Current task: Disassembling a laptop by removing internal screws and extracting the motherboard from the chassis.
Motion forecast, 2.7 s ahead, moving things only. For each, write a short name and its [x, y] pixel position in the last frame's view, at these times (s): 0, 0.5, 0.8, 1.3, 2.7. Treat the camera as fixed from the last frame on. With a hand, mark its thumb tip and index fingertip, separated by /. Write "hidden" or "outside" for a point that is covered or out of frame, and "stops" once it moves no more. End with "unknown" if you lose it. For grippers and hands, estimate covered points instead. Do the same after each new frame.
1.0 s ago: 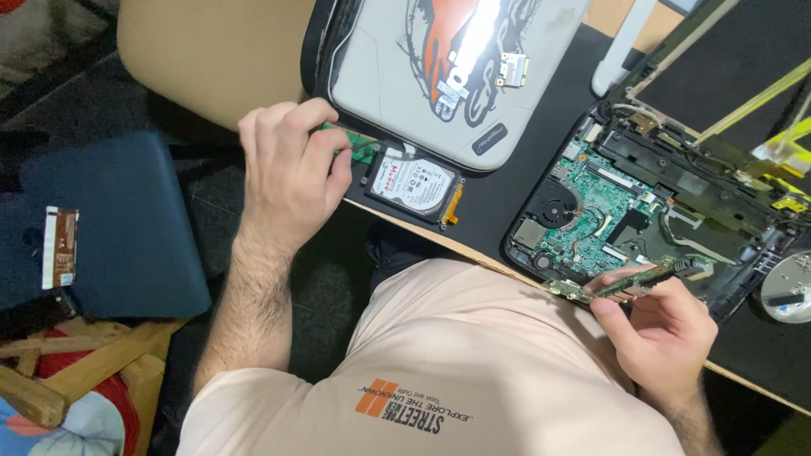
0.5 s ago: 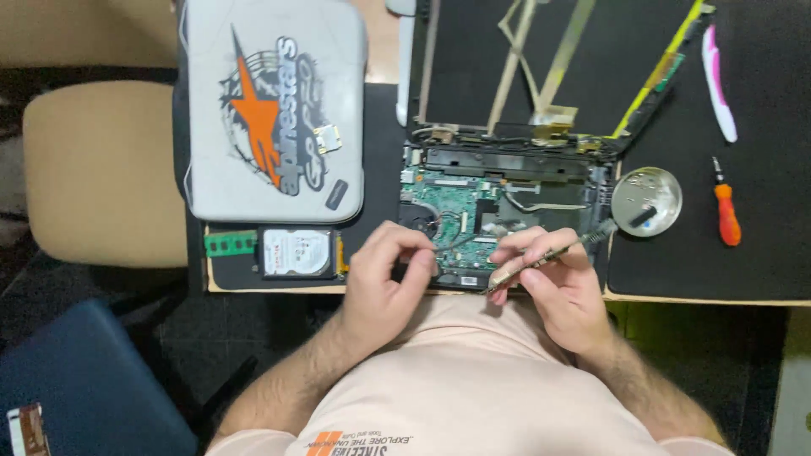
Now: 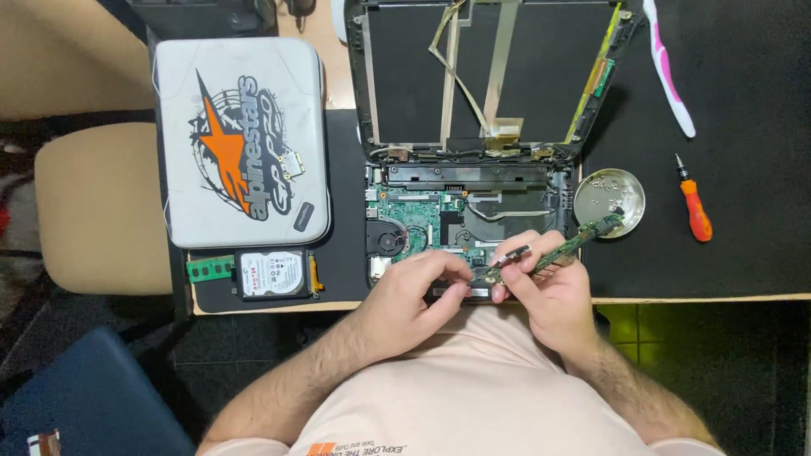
narrow green I/O circuit board: [558, 253] [530, 239] [526, 242] [495, 246] [462, 320]
left hand: [461, 286]/[470, 273] [441, 253]/[463, 253] [441, 242]/[461, 244] [459, 242]/[473, 239] [461, 275]/[465, 270]
right hand: [506, 264]/[525, 269] [488, 271]/[503, 251] [493, 262]/[496, 243] [490, 262]/[504, 247] [483, 283]/[496, 284]

